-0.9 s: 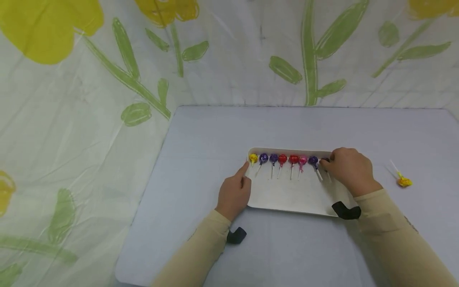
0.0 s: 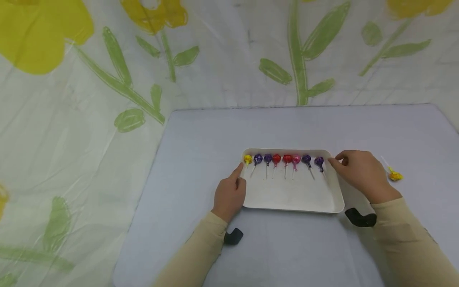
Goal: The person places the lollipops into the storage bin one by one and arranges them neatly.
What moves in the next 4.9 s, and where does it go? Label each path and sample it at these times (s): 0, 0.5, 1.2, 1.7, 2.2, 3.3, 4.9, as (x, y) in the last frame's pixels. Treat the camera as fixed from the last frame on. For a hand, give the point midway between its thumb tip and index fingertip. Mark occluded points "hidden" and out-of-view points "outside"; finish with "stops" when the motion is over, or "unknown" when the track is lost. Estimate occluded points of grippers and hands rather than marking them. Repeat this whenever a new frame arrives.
yellow lollipop: (394, 175) (394, 175) (394, 175) (394, 175) (394, 174) (393, 165) (383, 163)
right hand: (331, 162) (345, 170) (368, 176) (387, 175) (393, 177) (391, 166) (381, 160)

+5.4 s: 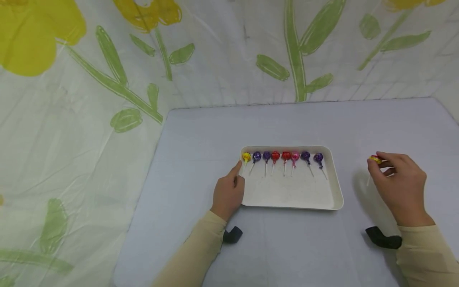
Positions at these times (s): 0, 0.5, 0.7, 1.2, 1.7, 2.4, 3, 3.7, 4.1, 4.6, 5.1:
yellow lollipop: (374, 160) (362, 162) (354, 162) (336, 165) (320, 169) (303, 172) (287, 175) (274, 174) (269, 177) (261, 179) (255, 179)
right hand: (372, 157) (357, 160) (350, 161) (332, 165) (315, 169) (298, 174) (283, 176) (269, 177) (264, 178) (258, 181) (252, 181)

